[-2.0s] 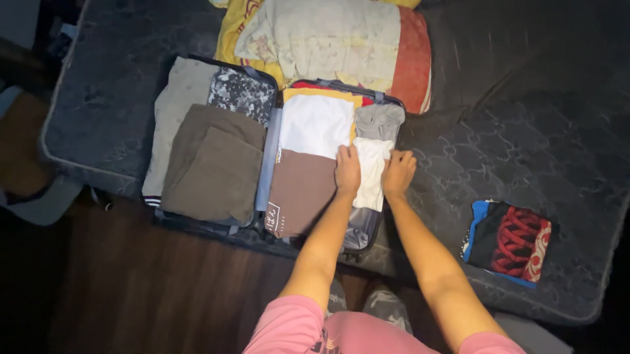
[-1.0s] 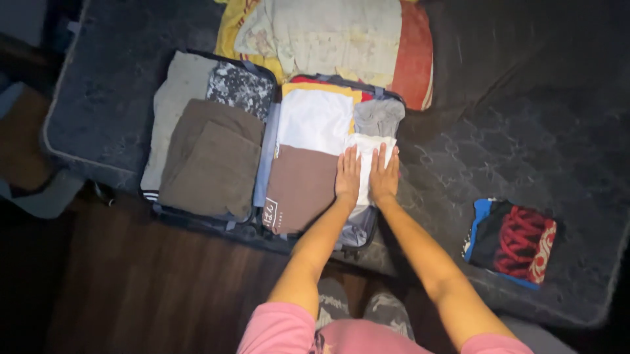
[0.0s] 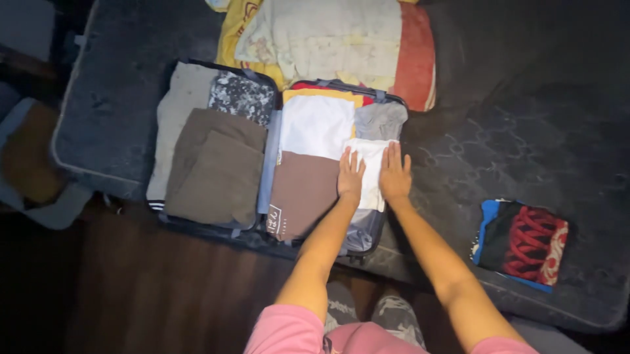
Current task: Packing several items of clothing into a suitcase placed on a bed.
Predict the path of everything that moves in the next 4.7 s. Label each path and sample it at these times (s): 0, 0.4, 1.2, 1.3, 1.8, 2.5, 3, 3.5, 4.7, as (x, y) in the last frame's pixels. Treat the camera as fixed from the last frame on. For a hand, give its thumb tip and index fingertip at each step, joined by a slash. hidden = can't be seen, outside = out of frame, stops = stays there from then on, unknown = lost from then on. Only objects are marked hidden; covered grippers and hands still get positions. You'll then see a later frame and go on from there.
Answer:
small folded white garment: (372, 172) (374, 169) (295, 159) stops
red and black patterned garment: (525, 243) (525, 243) (525, 243) (525, 243) (519, 228) outside (433, 334) (387, 279) (397, 243)
left hand: (359, 178)/(364, 161) (359, 177)/(362, 157) (393, 198)/(376, 177) (404, 204)/(392, 188) (412, 206)/(406, 203) (399, 201)/(418, 198) (346, 191)/(369, 187) (331, 187)/(344, 185) (379, 222)/(367, 197)
right hand: (385, 169)/(390, 144) (381, 183)/(389, 156) (443, 206)/(477, 190) (429, 213)/(456, 190) (429, 220)/(434, 199) (402, 252)/(405, 222) (419, 198)/(406, 185) (393, 216)/(401, 187) (390, 217)/(391, 205)

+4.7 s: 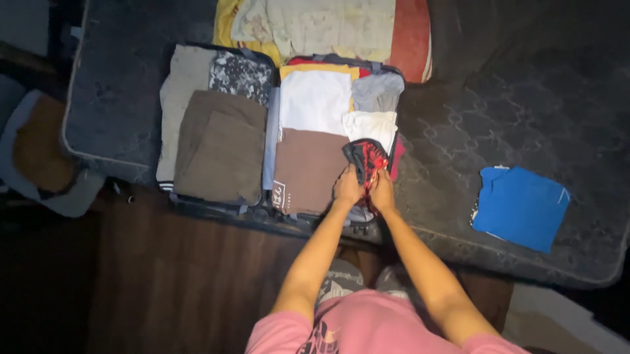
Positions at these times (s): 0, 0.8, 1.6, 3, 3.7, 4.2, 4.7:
red and black patterned garment: (366, 167) (377, 166) (372, 167) (270, 180) stops
folded blue shirt: (521, 207) (521, 207) (521, 207) (411, 186) (420, 180) (437, 196) (338, 195)
left hand: (366, 184)/(353, 162) (366, 180)/(368, 159) (360, 186)/(368, 164) (383, 197)/(364, 180) (395, 195)/(378, 182) (411, 209)/(427, 205) (326, 172)/(355, 162)
right hand: (376, 180)/(377, 170) (359, 189)/(370, 162) (371, 182)/(371, 162) (413, 197)/(430, 197) (431, 195)/(433, 193) (456, 195)/(461, 187) (385, 208)/(385, 193)

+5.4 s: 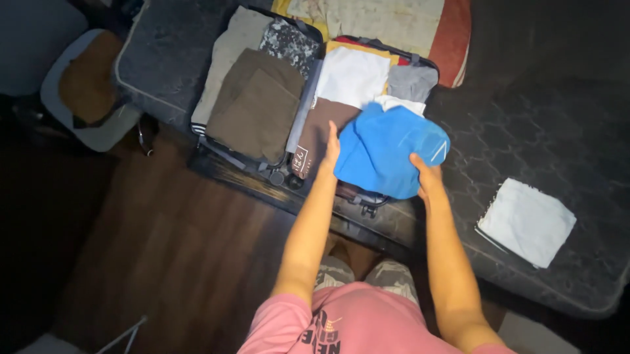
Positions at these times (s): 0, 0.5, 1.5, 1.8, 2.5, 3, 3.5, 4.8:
folded blue shirt: (389, 150) (379, 159) (384, 145) (389, 137) (399, 151) (404, 133) stops
white cloth with frayed edge: (527, 222) (527, 222) (527, 222) (527, 222) (527, 222) (527, 222) (466, 191) (442, 106)
left hand: (333, 122)/(365, 123) (364, 158)/(360, 145) (379, 177)/(384, 149) (382, 186)/(389, 149) (390, 178)/(387, 149) (435, 203)/(431, 180) (430, 202)/(417, 185) (407, 105)/(408, 84)
right hand: (412, 156)/(415, 144) (392, 177)/(400, 169) (372, 182)/(387, 159) (367, 187)/(391, 161) (374, 191)/(390, 160) (463, 231)/(494, 228) (461, 222)/(469, 225) (479, 118)/(460, 112)

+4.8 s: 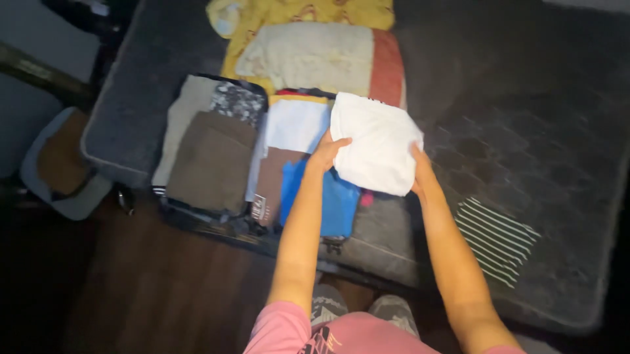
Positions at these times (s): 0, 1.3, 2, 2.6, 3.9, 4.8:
white cloth with frayed edge: (375, 144) (342, 92) (344, 136) (268, 143) stops
green and white striped shirt: (495, 241) (495, 241) (495, 241) (495, 241) (371, 221) (293, 101)
left hand: (351, 141)/(348, 121) (349, 125)/(339, 103) (333, 164)/(323, 145) (389, 219)/(384, 193) (357, 199)/(358, 193) (284, 130)/(281, 126)
right hand: (415, 141)/(400, 137) (350, 120)/(368, 97) (335, 166)/(347, 145) (435, 252)/(454, 246) (403, 196)/(391, 179) (338, 130)/(347, 119)

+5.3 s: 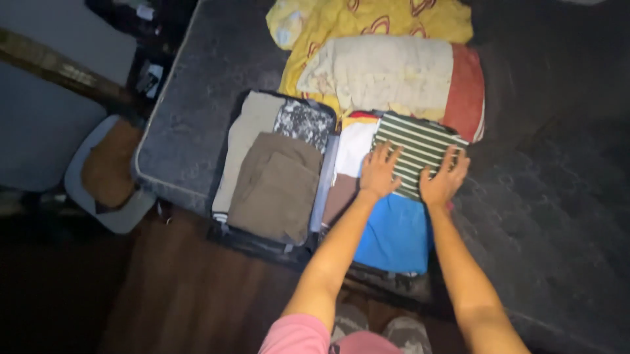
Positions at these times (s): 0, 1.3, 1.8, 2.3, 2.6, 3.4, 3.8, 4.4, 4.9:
green and white striped shirt: (417, 155) (382, 158) (382, 158) hidden hidden hidden hidden hidden hidden
left hand: (396, 175)/(391, 147) (363, 216)/(347, 196) (305, 277)/(273, 265) outside outside outside outside outside outside
right hand: (426, 166)/(453, 144) (398, 222)/(426, 201) (365, 251)/(381, 246) outside outside outside outside outside outside

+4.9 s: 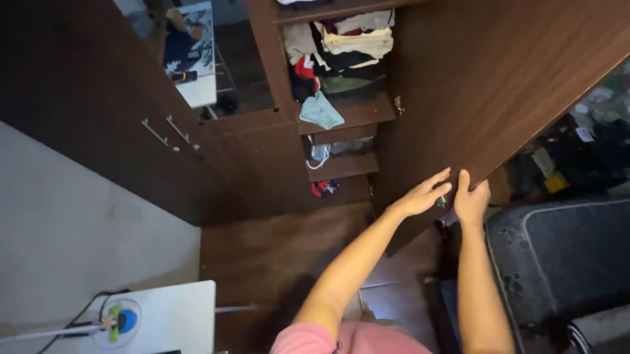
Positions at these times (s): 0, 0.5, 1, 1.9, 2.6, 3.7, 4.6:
brown wooden wardrobe door: (482, 103) (498, 86) stops
left hand: (449, 187)/(449, 169) (429, 155)/(427, 138) (375, 104)/(369, 94) (341, 20)/(339, 13) (333, 7)/(345, 6) (354, 13)/(360, 9) (338, 11)/(343, 13)
right hand: (465, 172)/(471, 168) (475, 161)/(497, 171) (404, 117)/(409, 107) outside (347, 12)/outside outside outside

